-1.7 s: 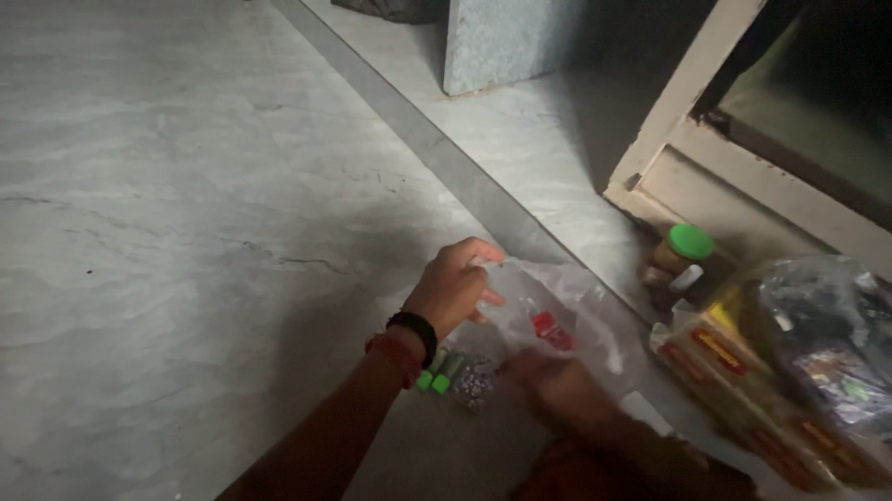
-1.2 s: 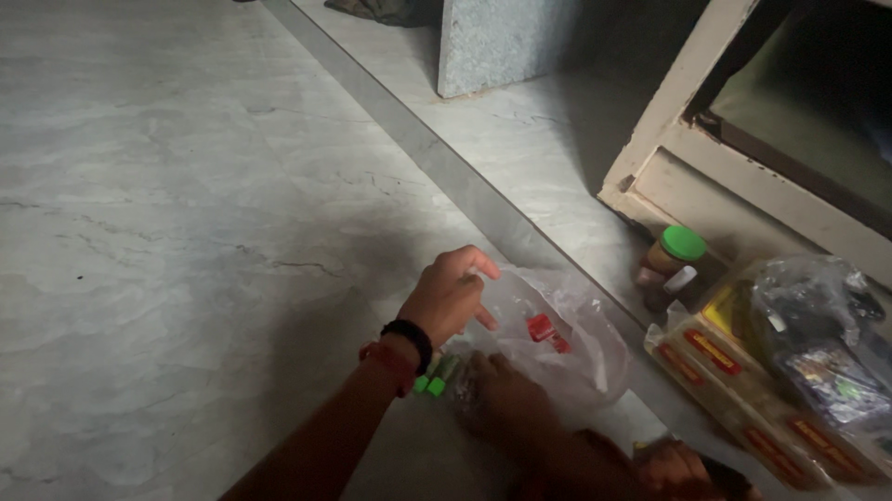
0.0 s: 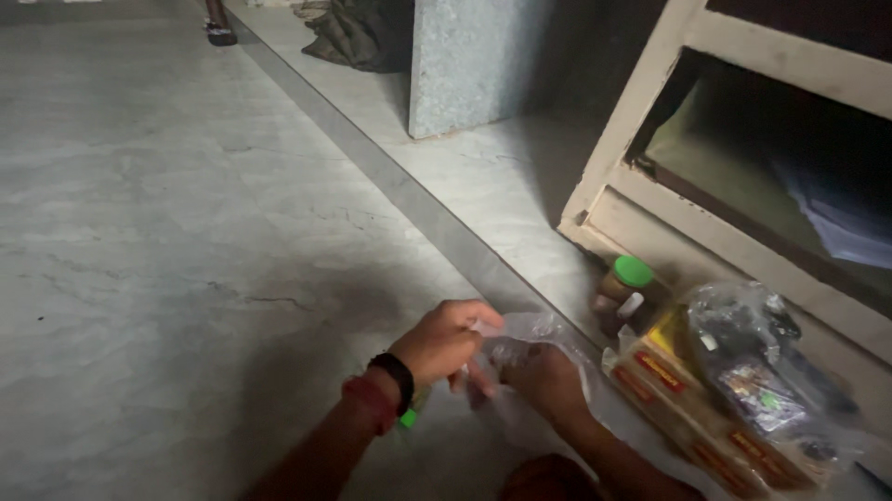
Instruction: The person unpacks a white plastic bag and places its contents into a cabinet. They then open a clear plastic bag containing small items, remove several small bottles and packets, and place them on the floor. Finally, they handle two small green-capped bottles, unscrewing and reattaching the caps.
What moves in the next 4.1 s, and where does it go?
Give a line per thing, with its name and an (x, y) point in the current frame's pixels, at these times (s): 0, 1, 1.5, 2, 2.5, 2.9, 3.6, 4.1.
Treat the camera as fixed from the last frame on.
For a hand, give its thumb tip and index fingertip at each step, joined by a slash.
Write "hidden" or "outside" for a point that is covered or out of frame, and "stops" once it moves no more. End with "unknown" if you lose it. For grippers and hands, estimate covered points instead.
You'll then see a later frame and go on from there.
translucent white plastic bag: (530, 365) (514, 339) (529, 346) (529, 346) (529, 346) (529, 346) hidden hidden
green lipstick tube: (412, 402) (412, 402) (412, 402) (412, 402) (416, 398) (474, 268) hidden hidden
red lipstick with green base: (410, 413) (410, 413) (410, 413) (410, 413) (398, 407) (428, 304) outside hidden
left hand: (473, 342)/(499, 327) (448, 312)/(459, 266) (458, 279)/(454, 266) (412, 361)/(408, 358) (416, 374)/(418, 380) (469, 252)/(470, 279) unknown
right hand: (501, 368)/(527, 357) (527, 351)/(537, 318) (474, 443)/(460, 421) (418, 398)/(444, 388) (422, 386)/(435, 377) (478, 299)/(480, 279) unknown

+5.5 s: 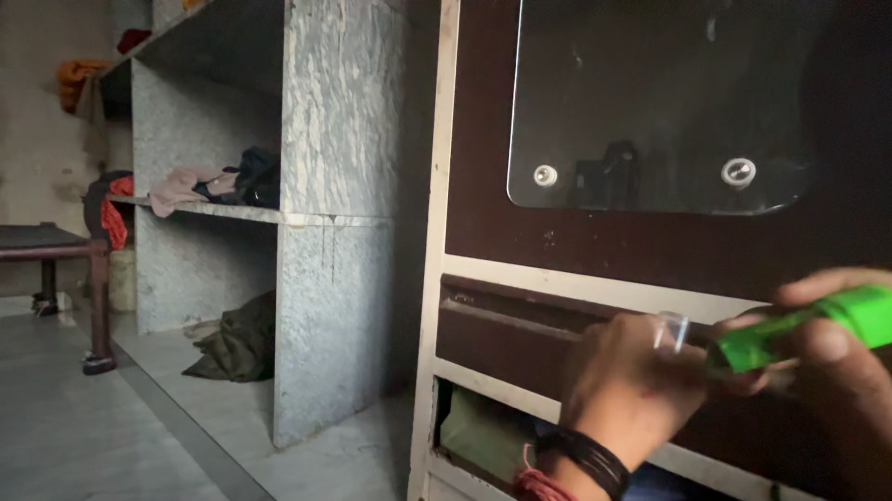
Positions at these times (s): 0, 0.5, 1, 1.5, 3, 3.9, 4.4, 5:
green lipstick tube: (801, 331) (717, 339) (664, 354) (652, 360) (642, 351) (743, 302) (683, 313) (587, 362)
clear lipstick cap: (670, 333) (634, 329) (613, 341) (617, 333) hidden (601, 347) (567, 313) (525, 349)
left hand: (694, 352)/(681, 379) (679, 350)/(646, 366) (655, 398)/(621, 374) (637, 373)/(625, 333) (627, 376)/(607, 347) (621, 355)/(602, 359) (594, 297)/(579, 346) (480, 276)/(522, 322)
right hand: (807, 326)/(790, 303) (704, 355)/(694, 312) (657, 365)/(643, 344) (639, 384)/(625, 348) (622, 379)/(613, 339) (740, 304)/(719, 297) (679, 322)/(668, 314) (584, 383)/(580, 359)

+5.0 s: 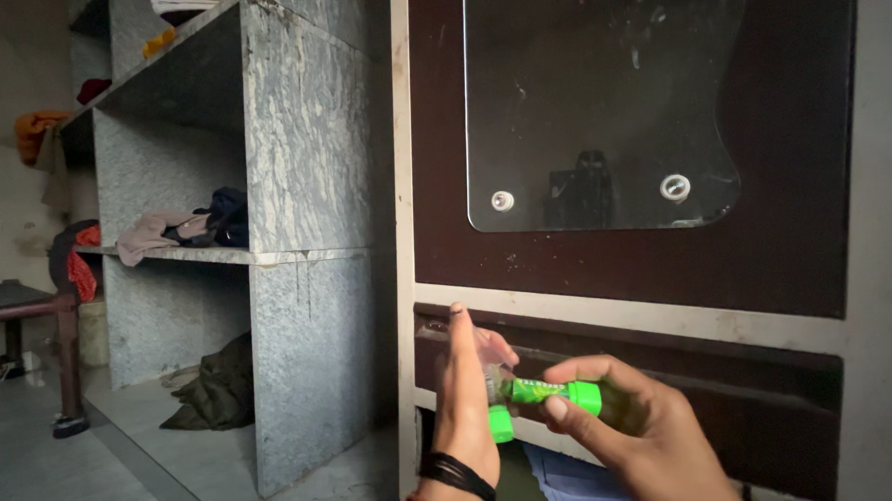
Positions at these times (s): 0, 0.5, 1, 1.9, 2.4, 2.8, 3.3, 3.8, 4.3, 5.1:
green lipstick tube: (553, 394) (556, 382) (555, 379) (554, 368) (553, 364) (514, 359) (463, 358) (487, 354) (441, 368) (394, 354)
red lipstick with green base: (498, 415) (517, 423) (540, 453) hidden hidden (527, 476) (501, 423) (499, 413) (497, 403) (515, 410)
clear lipstick cap: (498, 381) (504, 365) (515, 357) (550, 354) (549, 347) (502, 344) (446, 343) (486, 341) (440, 357) (391, 340)
left hand: (447, 313)/(493, 353) (454, 319)/(512, 351) (520, 331)/(541, 382) (583, 358)/(557, 391) (576, 361)/(562, 393) (528, 354)/(532, 381) (469, 340)/(473, 361) (504, 351)/(490, 370) (469, 355)/(463, 397) (422, 333)/(429, 352)
right hand: (557, 410)/(552, 385) (558, 389)/(552, 370) (556, 398)/(573, 350) (567, 421)/(574, 362) (561, 412)/(562, 362) (536, 402)/(537, 351) (494, 433)/(493, 428) (503, 442)/(487, 457) (515, 430)/(499, 420) (536, 428)/(505, 403)

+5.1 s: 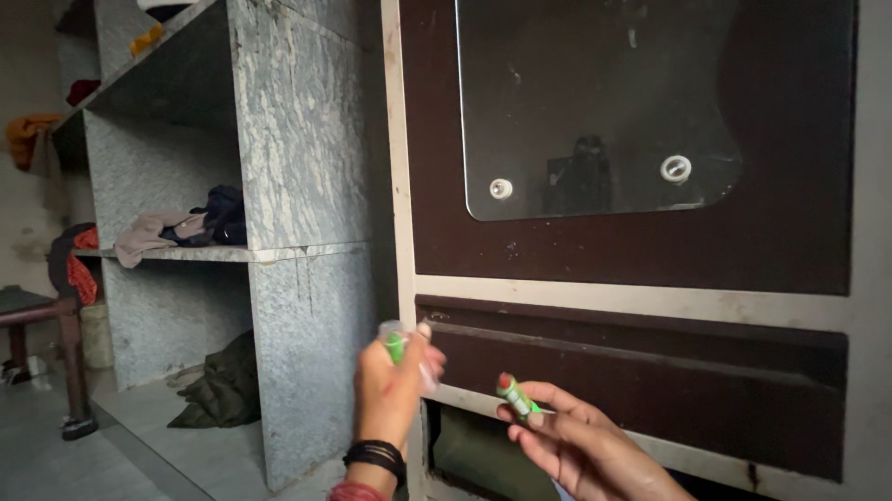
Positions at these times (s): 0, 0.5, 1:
green lipstick tube: (396, 347) (476, 367) (488, 367)
red lipstick with green base: (520, 399) (531, 420) (534, 396)
clear lipstick cap: (392, 333) (480, 364) (493, 363)
left hand: (423, 325)/(430, 344) (449, 365)/(449, 343) (475, 407)/(471, 338)
right hand: (542, 416)/(510, 393) (537, 416)/(521, 410) (523, 413)/(522, 376)

